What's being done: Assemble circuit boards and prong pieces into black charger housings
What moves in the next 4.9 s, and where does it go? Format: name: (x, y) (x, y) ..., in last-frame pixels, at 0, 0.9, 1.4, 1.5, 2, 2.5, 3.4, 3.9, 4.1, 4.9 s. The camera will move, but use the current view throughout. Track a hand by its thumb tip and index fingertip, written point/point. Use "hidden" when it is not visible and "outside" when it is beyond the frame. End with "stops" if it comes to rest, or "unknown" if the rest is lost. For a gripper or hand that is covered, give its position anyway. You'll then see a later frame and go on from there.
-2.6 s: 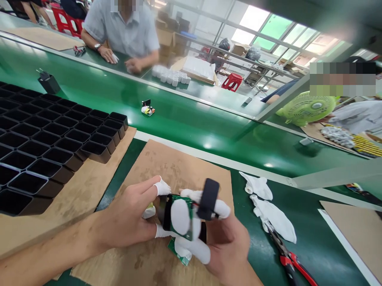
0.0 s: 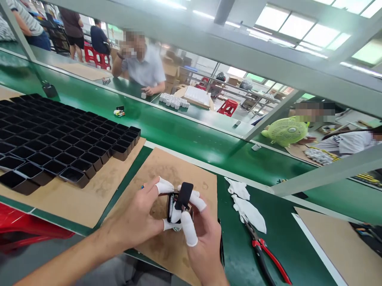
black charger housing: (171, 209) (211, 261) (199, 256) (199, 256) (201, 257) (201, 253) (199, 253) (198, 259) (194, 252) (208, 252)
circuit board with black cover: (177, 210) (216, 262) (203, 257) (203, 257) (204, 258) hidden hidden hidden hidden hidden
left hand: (172, 215)/(177, 194) (183, 252)/(189, 226) (177, 222)/(179, 209) (183, 244)/(187, 226) (199, 271)/(200, 250) (183, 264)/(195, 251) (183, 263)/(194, 253) (184, 266)/(193, 260) (182, 262)/(189, 255) (182, 245)/(180, 220)
right hand: (178, 211)/(179, 193) (214, 283)/(220, 279) (214, 274)/(221, 255) (221, 264)/(219, 239) (210, 255)/(203, 240) (208, 268)/(204, 252) (208, 271)/(199, 253) (207, 278)/(204, 257) (200, 270)/(197, 251) (209, 266)/(211, 249)

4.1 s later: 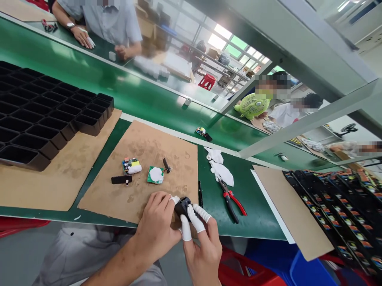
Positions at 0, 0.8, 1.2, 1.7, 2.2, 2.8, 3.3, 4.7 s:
black charger housing: (183, 208) (195, 206) (189, 203) (225, 213) (198, 208) (193, 209) stops
left hand: (172, 218)/(178, 211) (171, 205)/(168, 185) (172, 207)/(170, 187) (169, 209)/(166, 189) (169, 208)/(167, 190) (170, 207)/(168, 188) (172, 219)/(181, 199) (178, 212)/(183, 208)
right hand: (188, 220)/(186, 207) (195, 216)/(198, 203) (188, 212)/(190, 201) (226, 213)/(222, 206) (196, 214)/(196, 204) (196, 211)/(193, 208) (195, 210)/(197, 198) (192, 208)/(196, 202)

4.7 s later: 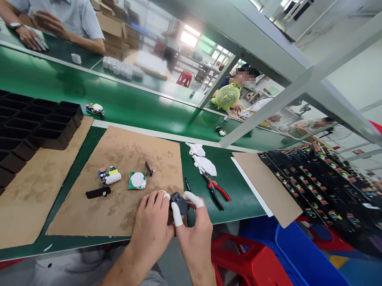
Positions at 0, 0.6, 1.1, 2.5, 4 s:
black charger housing: (178, 205) (179, 204) (178, 203) (187, 213) (196, 205)
left hand: (166, 211)/(171, 206) (165, 216)/(172, 204) (151, 200)/(154, 188) (152, 202)/(154, 194) (154, 207)/(158, 195)
right hand: (178, 205)/(181, 198) (181, 210)/(178, 200) (182, 209)/(180, 201) (199, 209)/(191, 200) (198, 202)/(192, 197)

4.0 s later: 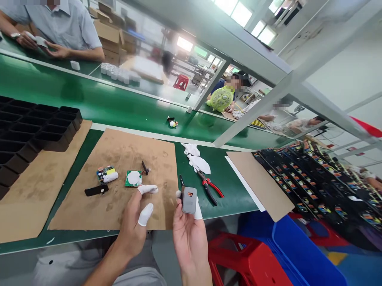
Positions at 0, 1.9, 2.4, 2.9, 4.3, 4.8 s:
black charger housing: (189, 199) (165, 120) (161, 119) stops
right hand: (190, 196)/(185, 192) (162, 119)/(165, 115) (157, 118)/(161, 113) (158, 114)/(167, 111) unknown

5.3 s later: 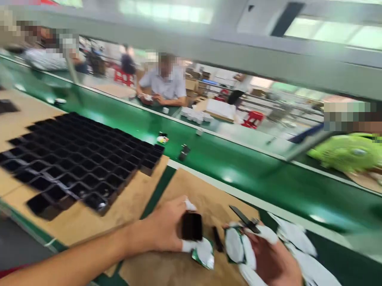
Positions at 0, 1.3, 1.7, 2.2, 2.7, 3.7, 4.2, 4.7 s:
black charger housing: (192, 226) (179, 236) (187, 236) (191, 246) stops
circuit board with black cover: hidden (228, 242) (228, 253) (209, 256) (203, 251) (206, 245) (206, 248) (203, 249)
left hand: (200, 250)/(194, 220) (170, 271)/(183, 219) (192, 250)/(192, 226) (195, 254)/(205, 228) (198, 248)/(202, 230) (195, 247)/(201, 228) (194, 245)/(203, 229) (193, 245)/(201, 232)

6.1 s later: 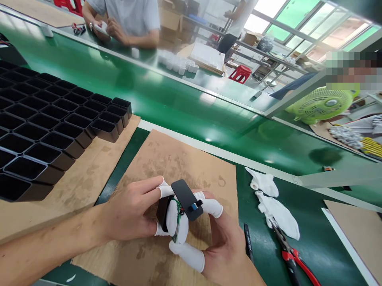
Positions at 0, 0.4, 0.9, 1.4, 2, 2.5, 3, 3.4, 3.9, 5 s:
circuit board with black cover: (176, 219) (188, 223) (178, 223) (176, 222) (174, 220) (176, 218) (178, 225) (181, 226) (177, 222) (173, 219)
left hand: (162, 208)/(170, 203) (171, 213)/(177, 192) (166, 210)/(178, 196) (162, 208)/(172, 201) (162, 207)/(171, 203) (164, 211)/(178, 198) (162, 208)/(177, 199) (165, 207)/(178, 195) (161, 207)/(178, 197) (158, 206)/(174, 200)
right hand: (165, 246)/(182, 210) (178, 252)/(205, 209) (171, 245)/(190, 215) (175, 239)/(185, 210) (163, 246)/(177, 212) (158, 243)/(171, 196) (163, 261)/(184, 208) (165, 268)/(191, 210) (164, 249)/(184, 211) (161, 244)/(173, 212)

